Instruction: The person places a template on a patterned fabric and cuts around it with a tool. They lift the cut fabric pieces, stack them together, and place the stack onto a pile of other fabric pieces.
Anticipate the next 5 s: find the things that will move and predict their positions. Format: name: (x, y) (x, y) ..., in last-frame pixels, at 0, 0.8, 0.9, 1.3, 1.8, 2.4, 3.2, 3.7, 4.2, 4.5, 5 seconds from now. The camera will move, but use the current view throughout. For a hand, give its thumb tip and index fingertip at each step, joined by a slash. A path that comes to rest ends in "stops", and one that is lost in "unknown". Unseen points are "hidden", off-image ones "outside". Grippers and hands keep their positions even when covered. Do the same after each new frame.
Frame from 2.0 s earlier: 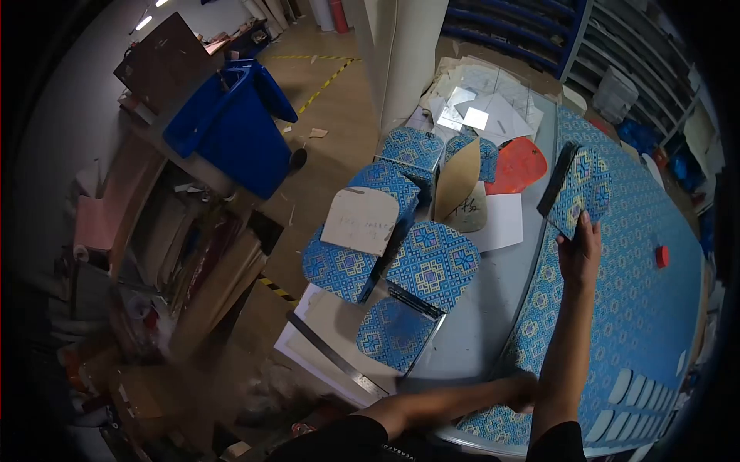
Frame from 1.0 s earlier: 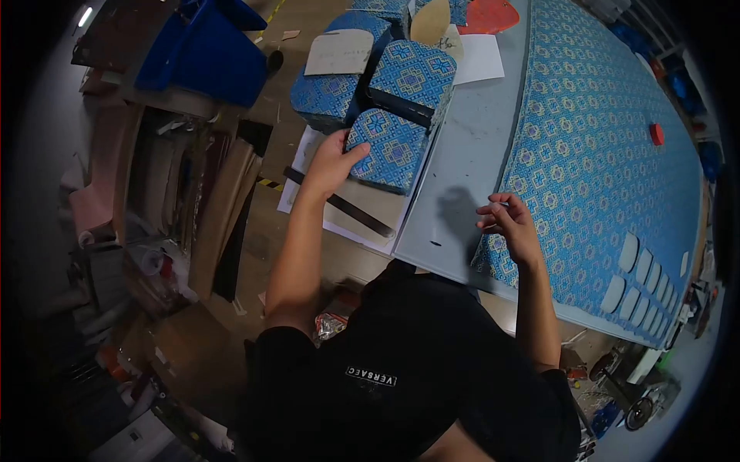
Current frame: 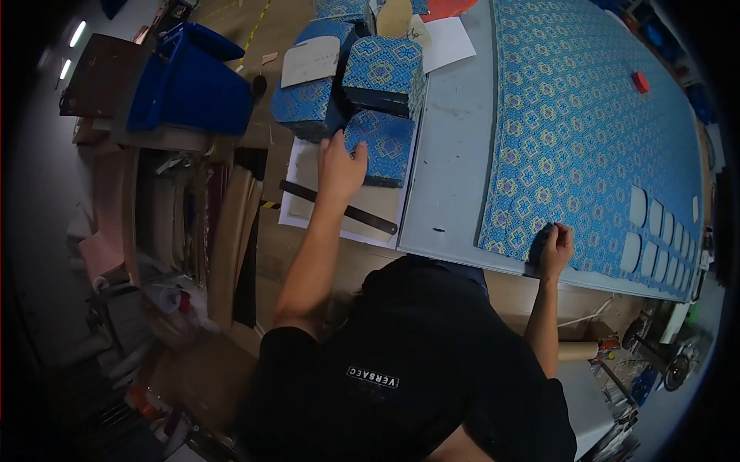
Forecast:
stack of blue patterned fabric pieces: hidden hidden hidden hidden hidden hidden hidden hidden hidden (578, 173) (617, 189)
left hand: (360, 144)/(341, 132) (357, 140)/(354, 135) (356, 139)/(355, 135) (361, 136)/(359, 133) (338, 151)/(344, 145) (430, 216)/(425, 218) (558, 221)/(562, 194) (574, 174)/(572, 148) (579, 180)/(580, 156) (582, 177)/(578, 152) (620, 200)/(615, 177)
right hand: (555, 226)/(553, 224) (414, 168)/(433, 150) (392, 157)/(409, 150) (376, 153)/(386, 145) (421, 169)/(434, 153) (507, 228)/(529, 208) (595, 230)/(603, 211) (608, 185)/(612, 169) (609, 190)/(614, 174) (604, 212)/(612, 197) (602, 249)/(607, 242)

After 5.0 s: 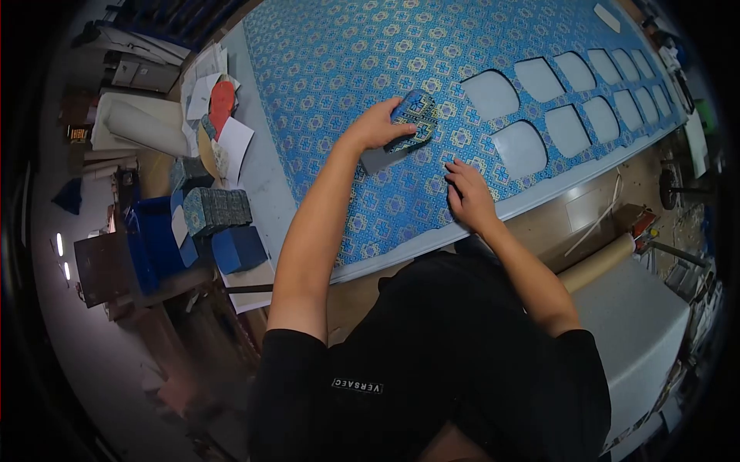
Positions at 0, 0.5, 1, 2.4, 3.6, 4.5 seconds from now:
stack of blue patterned fabric pieces: (413, 119) (432, 120) (444, 114) (437, 217) (459, 229) (476, 218)
left hand: (418, 128)/(409, 107) (450, 124)/(431, 96) (447, 125)/(426, 96) (378, 213)/(372, 193) (407, 203)/(390, 183) (407, 199)/(393, 171)
right hand: (453, 187)/(450, 176) (455, 187)/(453, 181) (455, 186)/(454, 180) (452, 190)/(447, 185) (477, 208)/(471, 203) (481, 195)/(479, 188)

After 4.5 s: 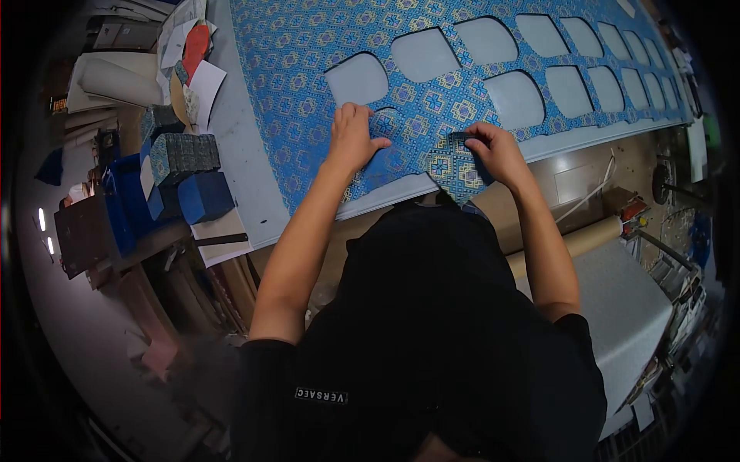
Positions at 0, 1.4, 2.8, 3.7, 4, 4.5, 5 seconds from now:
stack of blue patterned fabric pieces: (461, 166) (470, 109) (411, 137) (411, 145) (408, 154) (405, 147) (367, 141)
left hand: (384, 140)/(370, 109) (385, 138)/(376, 129) (298, 113)/(289, 95) (404, 124)/(406, 93) (405, 146)/(379, 114) (401, 147)/(392, 126) (359, 146)/(342, 135)
right hand: (468, 141)/(467, 134) (473, 95)/(470, 81) (451, 122)/(451, 119) (458, 121)/(457, 112) (442, 149)/(446, 125) (434, 136)/(440, 114) (391, 135)/(385, 99)

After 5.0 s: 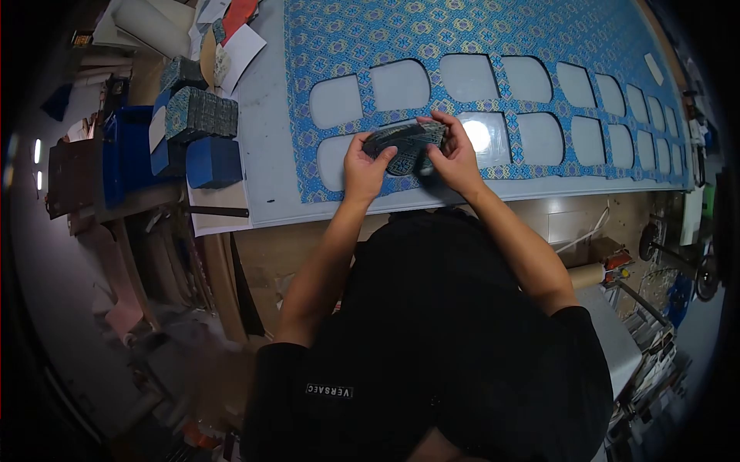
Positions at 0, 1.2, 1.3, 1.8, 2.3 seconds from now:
stack of blue patterned fabric pieces: (405, 144) (409, 158) (408, 156) (369, 156) (186, 161)
left hand: (395, 147)/(381, 133) (388, 159)/(383, 145) (388, 157)/(380, 146) (341, 174)/(340, 158) (177, 181)/(176, 173)
right hand: (429, 144)/(432, 110) (426, 159)/(416, 146) (428, 162)/(417, 149) (391, 170)/(393, 165) (391, 172)/(389, 173)

